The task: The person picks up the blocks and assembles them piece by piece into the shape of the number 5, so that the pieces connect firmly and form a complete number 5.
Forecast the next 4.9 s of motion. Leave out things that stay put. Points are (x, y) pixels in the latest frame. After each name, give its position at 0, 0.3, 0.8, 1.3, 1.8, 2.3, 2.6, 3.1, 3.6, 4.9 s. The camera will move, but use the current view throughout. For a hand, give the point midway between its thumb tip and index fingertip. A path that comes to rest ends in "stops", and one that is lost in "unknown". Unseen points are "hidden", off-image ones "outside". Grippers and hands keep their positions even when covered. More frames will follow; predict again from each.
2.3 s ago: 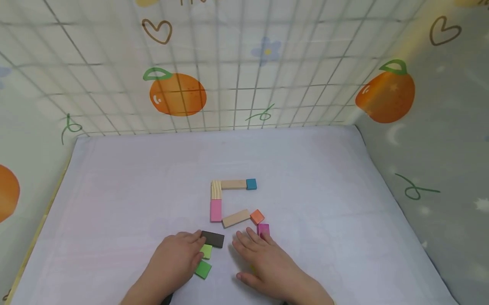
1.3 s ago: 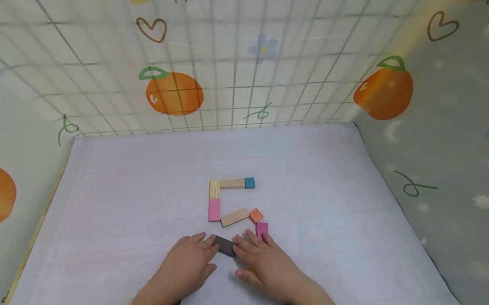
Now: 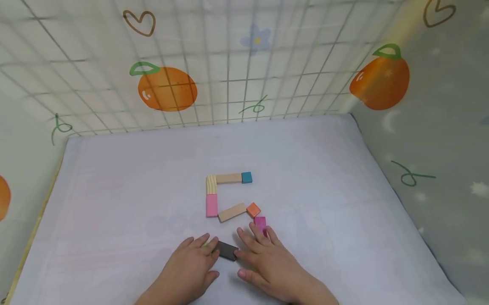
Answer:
dark gray rectangular block: (226, 251) (227, 254) (229, 260) (232, 264) (235, 266) (237, 266) (238, 266) stops
left hand: (236, 261) (237, 266) (245, 271) (249, 281) (251, 283) (253, 283) (253, 283) (254, 284) stops
right hand: (252, 259) (252, 262) (271, 224) (269, 231) (275, 229) (274, 234) (274, 235) unknown

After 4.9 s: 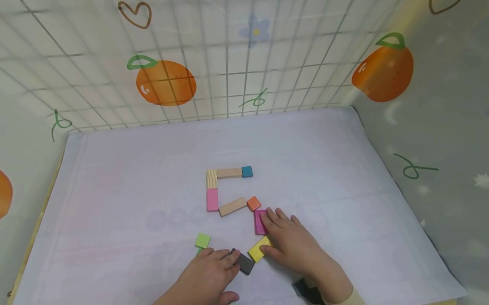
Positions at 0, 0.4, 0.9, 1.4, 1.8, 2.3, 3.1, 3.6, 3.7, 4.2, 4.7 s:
green square block: (202, 253) (202, 255) (203, 257) (205, 260) (212, 256) (217, 251) (220, 246) stops
left hand: (256, 280) (256, 279) (250, 268) (222, 260) (226, 260) (231, 254) (233, 251) (235, 258) stops

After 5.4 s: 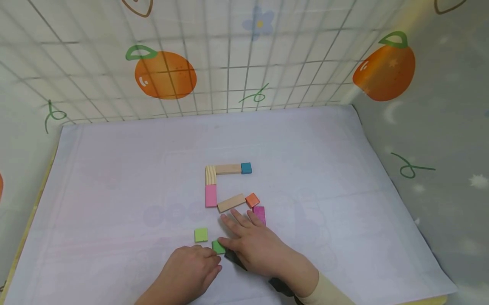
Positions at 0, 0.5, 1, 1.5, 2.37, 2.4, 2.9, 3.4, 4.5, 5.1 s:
lime green square block: (201, 235) (201, 235) (200, 232) (202, 231) (210, 227) (211, 227) (212, 229) (212, 228) (212, 228) (209, 233)
left hand: (238, 262) (239, 257) (228, 242) (226, 241) (226, 238) (226, 238) (231, 243) (231, 248) (226, 235) (223, 240)
right hand: (242, 241) (243, 238) (244, 234) (245, 234) (241, 234) (240, 234) (239, 230) (240, 229) (241, 231) (238, 234)

